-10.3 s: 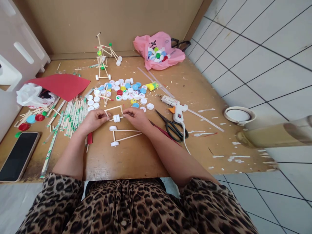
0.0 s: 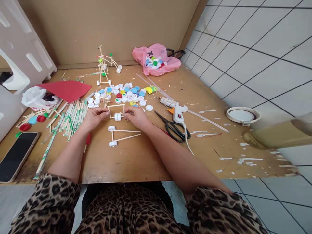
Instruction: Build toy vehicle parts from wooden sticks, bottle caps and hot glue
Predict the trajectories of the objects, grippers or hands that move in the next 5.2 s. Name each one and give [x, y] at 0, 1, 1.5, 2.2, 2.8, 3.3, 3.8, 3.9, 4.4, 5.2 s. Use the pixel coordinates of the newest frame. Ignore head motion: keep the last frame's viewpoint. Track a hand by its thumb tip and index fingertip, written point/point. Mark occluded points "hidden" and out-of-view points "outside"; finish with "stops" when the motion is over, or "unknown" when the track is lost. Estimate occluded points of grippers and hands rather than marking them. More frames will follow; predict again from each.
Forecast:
rectangular stick frame with white bottle-cap wheel: [117, 111] [117, 111] [118, 111] [117, 111] [118, 111] [118, 111] [117, 109] [116, 107] [118, 103] [120, 104]

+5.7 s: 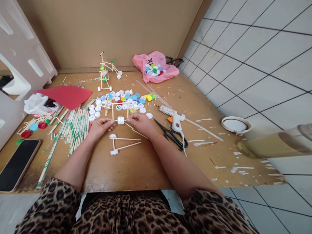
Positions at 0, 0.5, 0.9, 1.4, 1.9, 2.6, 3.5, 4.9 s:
rectangular stick frame with white bottle-cap wheel: [120, 112] [120, 112] [119, 113] [117, 117] [113, 113] [117, 118] [118, 119] [121, 122]
left hand: [118, 121]/[115, 123] [117, 120]/[113, 123] [116, 121]/[112, 123] [115, 123]/[111, 123] [113, 121]/[108, 119] [115, 124]/[109, 123] [115, 127]/[111, 125] [98, 109]/[97, 111]
right hand: [125, 119]/[128, 122] [125, 120]/[127, 122] [122, 121]/[126, 124] [123, 120]/[127, 126] [130, 115]/[128, 115] [137, 130]/[135, 128] [133, 125]/[131, 124] [123, 119]/[122, 123]

